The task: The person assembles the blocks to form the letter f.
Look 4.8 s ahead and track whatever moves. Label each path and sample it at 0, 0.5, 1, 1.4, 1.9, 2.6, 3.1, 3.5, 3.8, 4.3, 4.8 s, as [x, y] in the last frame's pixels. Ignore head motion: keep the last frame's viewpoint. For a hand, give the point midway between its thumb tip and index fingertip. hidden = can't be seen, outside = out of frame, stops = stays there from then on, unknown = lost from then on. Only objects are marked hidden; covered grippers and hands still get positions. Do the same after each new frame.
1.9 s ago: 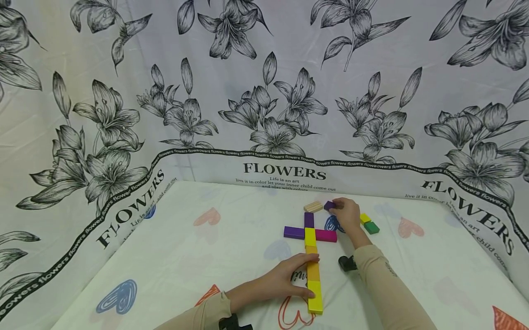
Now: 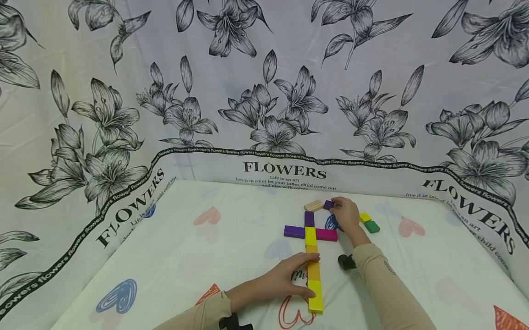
right hand: [328, 205] [328, 205] [328, 205] [328, 204] [328, 204] [328, 204] [327, 203] [325, 202] [326, 202] [333, 202] [348, 208]

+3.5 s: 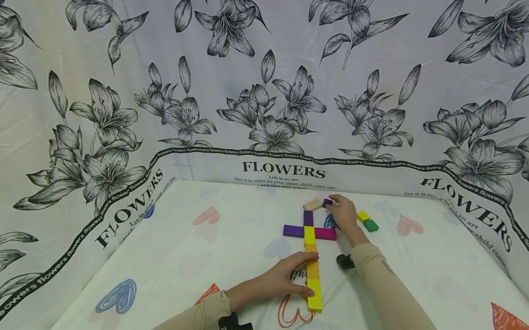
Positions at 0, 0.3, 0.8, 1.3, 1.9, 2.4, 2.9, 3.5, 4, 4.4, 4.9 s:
small yellow block: [363, 216] [363, 216] [363, 216] [363, 216] [363, 216] [363, 215] [360, 212] [352, 208] [345, 207] [341, 207] [338, 206]
right hand: [324, 201] [325, 201] [332, 201] [347, 207] [359, 216] [360, 217] [357, 213] [349, 208] [342, 206] [338, 206] [336, 206]

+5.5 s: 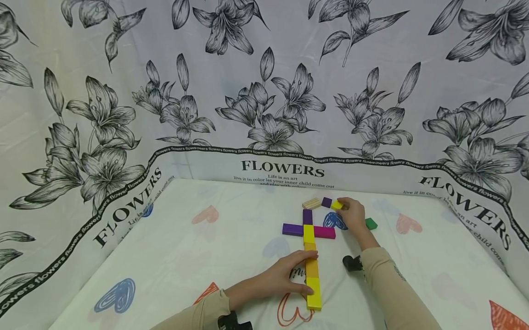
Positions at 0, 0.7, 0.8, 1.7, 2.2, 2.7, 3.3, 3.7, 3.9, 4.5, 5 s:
small green block: [371, 224] [371, 224] [371, 224] [371, 224] hidden hidden [371, 222] [370, 223] [370, 223] [364, 216] [354, 211]
right hand: [334, 205] [334, 205] [333, 205] [337, 203] [346, 207] [357, 213] [365, 221] [365, 223] [366, 224] [359, 216] [348, 212]

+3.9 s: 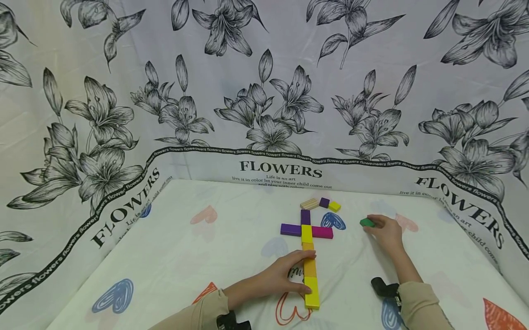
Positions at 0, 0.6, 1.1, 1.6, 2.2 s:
small green block: [367, 223] [362, 216] [351, 212] [346, 211] hidden
right hand: [363, 224] [357, 216] [346, 212] [341, 212] unknown

